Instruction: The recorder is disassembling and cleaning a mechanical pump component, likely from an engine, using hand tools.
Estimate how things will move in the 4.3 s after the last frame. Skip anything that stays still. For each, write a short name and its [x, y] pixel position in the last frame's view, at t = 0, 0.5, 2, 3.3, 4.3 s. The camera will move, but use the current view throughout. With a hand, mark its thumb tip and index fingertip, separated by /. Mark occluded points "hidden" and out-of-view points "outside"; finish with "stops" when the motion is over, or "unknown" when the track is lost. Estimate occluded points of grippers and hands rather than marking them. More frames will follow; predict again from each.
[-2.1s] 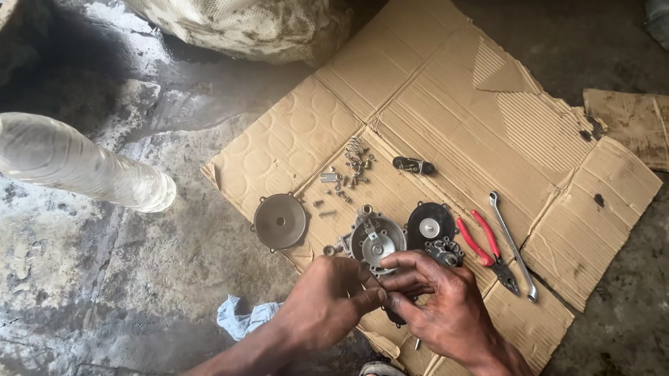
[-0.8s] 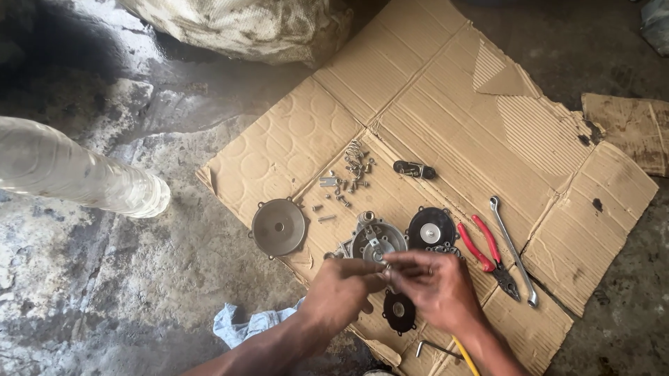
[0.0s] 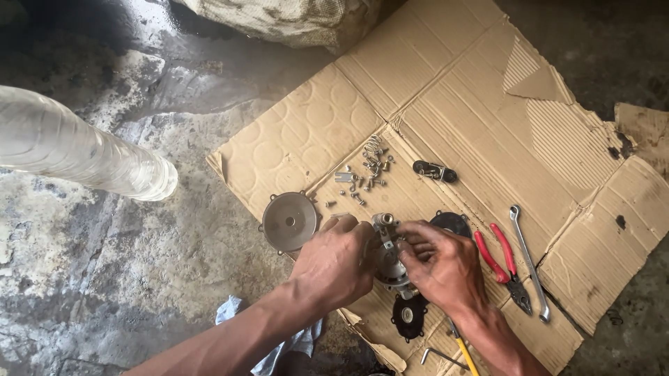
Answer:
left hand: [368, 261]/[365, 243] [365, 264]/[363, 251] [356, 274]/[365, 248] [357, 270]/[366, 247] [357, 268]/[364, 245]
right hand: [406, 249]/[401, 232] [402, 246]/[402, 235] [397, 241]/[399, 233] [396, 241]/[401, 236] [392, 237]/[397, 230]

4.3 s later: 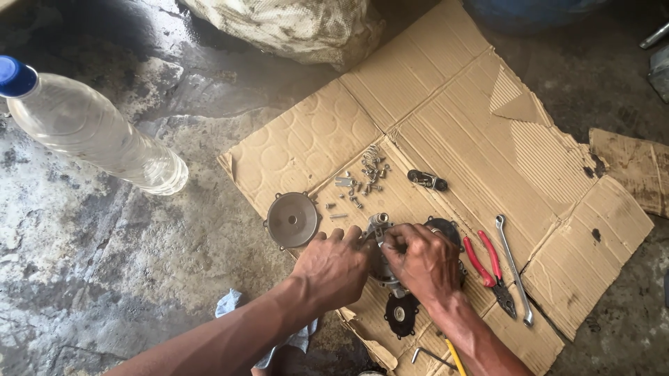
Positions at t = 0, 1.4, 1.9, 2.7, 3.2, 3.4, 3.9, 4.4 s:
screwdriver with green handle and yellow shaft: [456, 357] [456, 357] [456, 357] [456, 357] [456, 357] [456, 357] [440, 366] [595, 343]
small metal lever with pivot pin: [380, 238] [376, 232] [378, 231] [439, 348] stops
left hand: [357, 267]/[364, 247] [355, 265]/[363, 244] [357, 261]/[362, 241] outside/[253, 369] outside outside [484, 268]/[480, 230] [389, 273]/[373, 256]

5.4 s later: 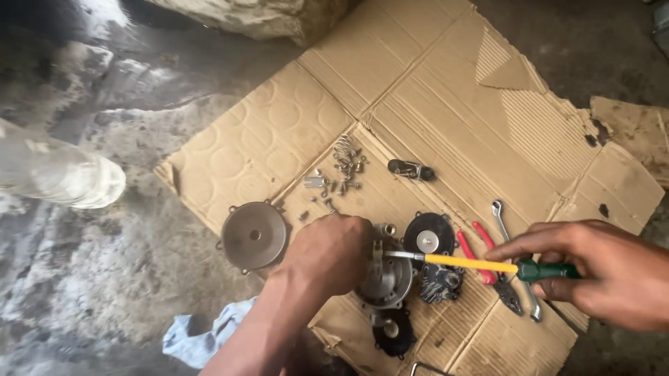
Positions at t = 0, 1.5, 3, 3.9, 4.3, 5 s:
screwdriver with green handle and yellow shaft: [493, 266] [440, 191] [444, 195] [437, 201] [426, 206] [414, 195]
left hand: [354, 256]/[355, 249] [350, 226]/[362, 207] [343, 237]/[357, 222] [340, 237]/[357, 223] [361, 241]/[357, 223] [359, 236]/[357, 217]
right hand: [537, 299]/[496, 267] [454, 194]/[527, 168] [430, 206]/[488, 175] [432, 217]/[500, 199] [414, 220]/[485, 202] [410, 217]/[472, 195]

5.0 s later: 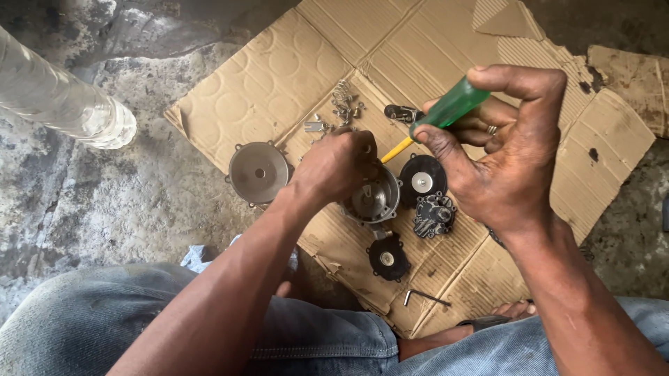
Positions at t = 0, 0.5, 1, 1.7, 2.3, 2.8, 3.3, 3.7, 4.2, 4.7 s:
screwdriver with green handle and yellow shaft: [426, 127] [427, 131] [419, 130] [429, 116] [416, 122] [414, 133] [414, 121] [409, 125] [411, 126] [421, 131]
left hand: [373, 172]/[371, 155] [370, 173]/[372, 143] [373, 173]/[373, 149] [376, 173]/[370, 138] [373, 176]/[368, 129] [372, 171]/[368, 131] stops
right hand: [426, 122]/[485, 82] [418, 133]/[473, 87] [412, 127]/[458, 78] [414, 112]/[475, 61] [400, 116]/[445, 78] [385, 133]/[439, 81] [399, 112]/[458, 70] [392, 115]/[451, 86] [416, 110]/[456, 94] [414, 102]/[451, 97]

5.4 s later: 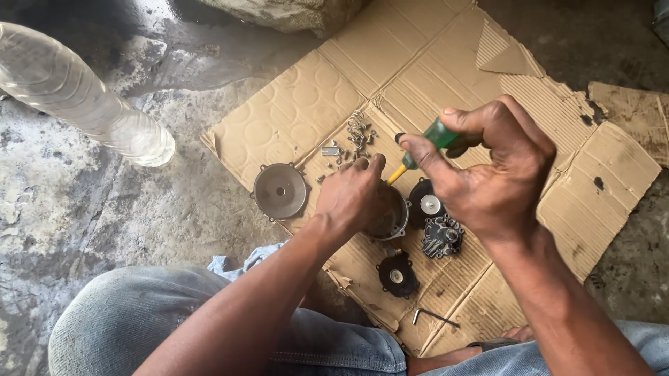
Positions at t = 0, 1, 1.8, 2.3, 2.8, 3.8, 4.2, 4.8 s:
right hand: [418, 135]/[440, 125] [415, 148]/[451, 133] [414, 139]/[448, 139] [411, 137]/[445, 135] [409, 133]/[443, 140] [419, 135]/[453, 141] [418, 140]/[448, 141] [409, 142]/[445, 144]

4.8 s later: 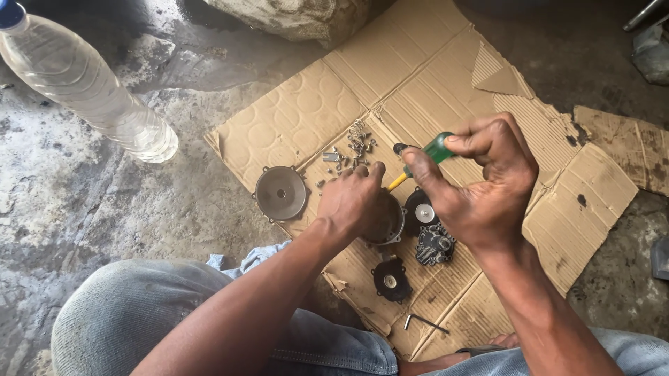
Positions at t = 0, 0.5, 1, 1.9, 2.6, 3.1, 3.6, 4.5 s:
screwdriver with green handle and yellow shaft: [418, 164] [426, 165] [422, 164] [464, 156] [554, 195] [541, 202] [535, 203] [523, 210]
left hand: [379, 200]/[375, 172] [380, 200]/[375, 174] [381, 202]/[376, 172] [346, 173]/[355, 155] [335, 172]/[330, 174] [336, 166]/[328, 170] [343, 168]/[340, 168] [353, 176]/[349, 176]
right hand: [417, 148]/[452, 151] [436, 143]/[454, 145] [425, 147]/[448, 142] [488, 135]/[520, 112] [558, 138]/[553, 139] [546, 130]/[538, 131] [541, 123]/[532, 122] [525, 125]/[520, 125]

